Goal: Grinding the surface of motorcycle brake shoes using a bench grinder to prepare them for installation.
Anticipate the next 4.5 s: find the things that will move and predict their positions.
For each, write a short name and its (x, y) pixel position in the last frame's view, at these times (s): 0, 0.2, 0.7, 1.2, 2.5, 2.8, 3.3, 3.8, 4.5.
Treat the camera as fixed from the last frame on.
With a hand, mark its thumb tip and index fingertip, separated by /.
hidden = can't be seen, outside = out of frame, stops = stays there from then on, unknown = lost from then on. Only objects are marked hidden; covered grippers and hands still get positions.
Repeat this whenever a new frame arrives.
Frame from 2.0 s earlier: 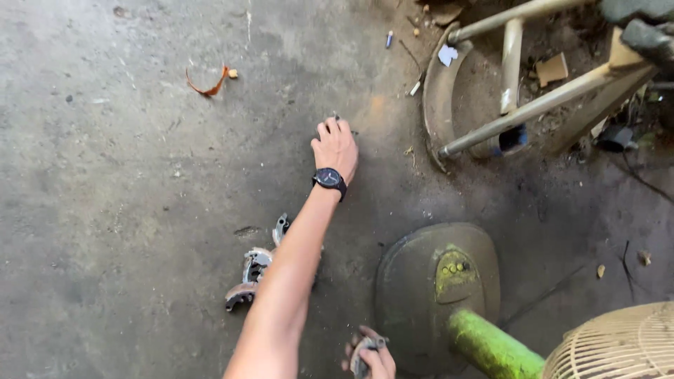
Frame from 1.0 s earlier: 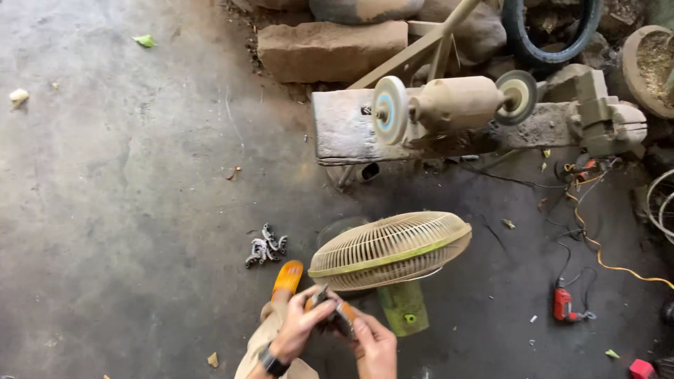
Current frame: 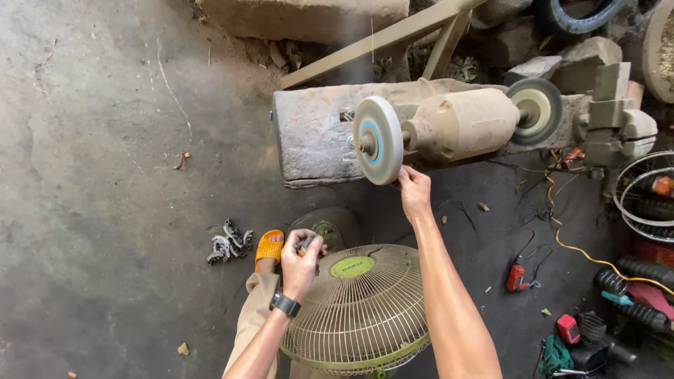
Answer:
curved metal brake shoe with orange lining: (401, 176) (401, 177) (399, 195) (413, 245) (404, 186) (405, 185) (406, 189) stops
small bunch of metal brake shoes: (307, 246) (310, 250) (358, 252) (406, 240) (331, 254) (333, 253) (330, 247) stops
left hand: (318, 240)/(315, 237) (324, 242)/(319, 235) (369, 252)/(362, 229) (411, 247)/(412, 234) (333, 242)/(332, 231) (336, 241)/(335, 234) (333, 236)/(331, 231) stops
right hand: (397, 166)/(389, 166) (399, 165)/(391, 165) (416, 192)/(404, 187) (425, 238)/(413, 235) (400, 174)/(397, 171) (403, 172)/(400, 169) (407, 177)/(401, 172) stops

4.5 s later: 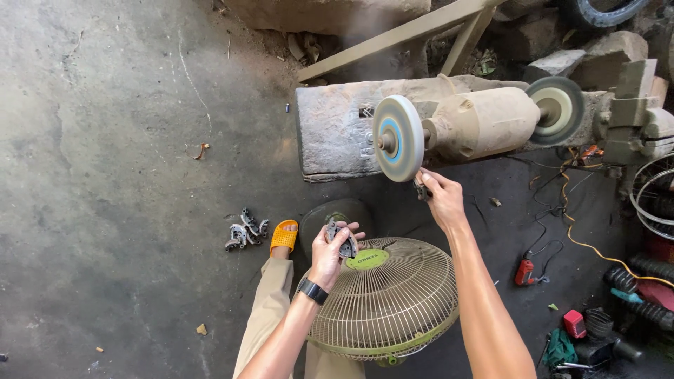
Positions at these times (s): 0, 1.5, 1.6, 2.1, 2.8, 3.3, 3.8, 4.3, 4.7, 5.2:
curved metal brake shoe with orange lining: (422, 186) (425, 183) (426, 185) (424, 191) (428, 189) (400, 234) (398, 234) (425, 201) (412, 179) (413, 178)
small bunch of metal brake shoes: (342, 238) (344, 235) (345, 237) (347, 237) (354, 233) (376, 227) (379, 233) (353, 233) (342, 229) (344, 230)
left hand: (345, 229)/(346, 224) (350, 230)/(349, 223) (351, 231)/(350, 224) (353, 230)/(354, 227) (357, 226)/(361, 223) (375, 220)/(382, 217) (387, 233)/(384, 225) (366, 231)/(363, 224) (354, 234)/(348, 221) (361, 234)/(355, 220)
right hand: (424, 175)/(416, 168) (426, 173)/(419, 167) (428, 175)/(421, 167) (433, 185)/(424, 179) (432, 182)/(426, 174) (413, 238)/(405, 225) (397, 243)/(397, 233) (439, 205)/(430, 194) (408, 168)/(401, 166) (418, 167)/(409, 168)

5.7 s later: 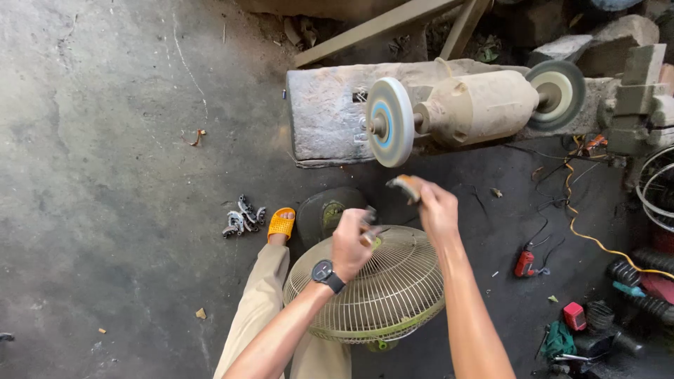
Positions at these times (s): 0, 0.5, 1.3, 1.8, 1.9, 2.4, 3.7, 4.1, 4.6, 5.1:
curved metal brake shoe with orange lining: (404, 188) (416, 232) (415, 202) (412, 167) (413, 167) (420, 165) (393, 210) (411, 169) stops
small bunch of metal brake shoes: (368, 226) (401, 230) (363, 217) (341, 217) (340, 217) (340, 213) (372, 223) (335, 228) stops
left hand: (378, 233)/(371, 217) (409, 236)/(403, 223) (373, 213)/(367, 205) (348, 220)/(348, 204) (348, 219)/(347, 203) (347, 216)/(346, 197) (380, 226)/(385, 204) (342, 214)/(344, 215) (347, 218)/(343, 217) (346, 220)/(343, 217)
right hand: (423, 186)/(410, 180) (427, 229)/(424, 229) (425, 199)/(417, 189) (410, 150)/(403, 149) (412, 151)/(405, 150) (421, 152)/(415, 147) (401, 216)/(400, 206) (414, 164)/(408, 158) (405, 153)/(399, 157) (418, 158)/(409, 157)

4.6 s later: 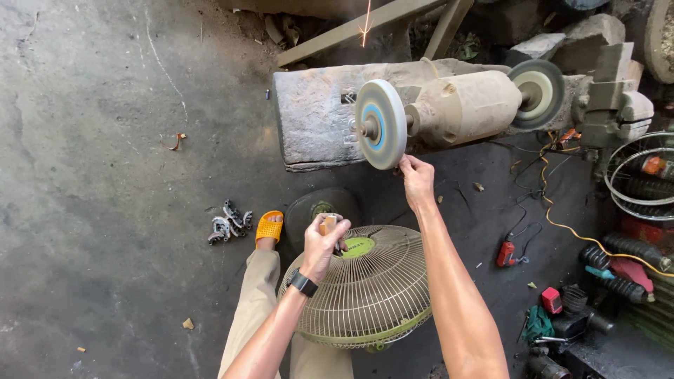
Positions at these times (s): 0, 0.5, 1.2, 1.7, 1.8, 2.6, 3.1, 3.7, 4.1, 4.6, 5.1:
curved metal brake shoe with orange lining: (402, 167) (407, 168) (414, 162) (404, 180) (400, 193) (393, 216) (405, 163) (409, 172) (409, 172) (415, 169) (421, 169)
small bunch of metal brake shoes: (332, 230) (330, 231) (331, 231) (351, 229) (363, 233) (368, 213) (337, 225) (339, 225) (337, 225) (339, 224) (346, 227)
left hand: (345, 223)/(341, 221) (344, 225)/(341, 222) (344, 225)/(340, 222) (366, 232)/(352, 220) (376, 234)/(364, 219) (379, 209)/(374, 203) (349, 226)/(345, 214) (349, 224)/(345, 213) (348, 222)/(344, 211) (349, 222)/(345, 211) (355, 226)/(352, 211)
right hand: (399, 153)/(392, 157) (412, 157)/(403, 156) (415, 149)/(406, 154) (419, 177)/(407, 171) (420, 189)/(405, 182) (409, 212)/(394, 208) (401, 154)/(396, 149) (407, 155)/(402, 153) (409, 155)/(405, 152) (416, 154)/(411, 149) (428, 165)/(421, 155)

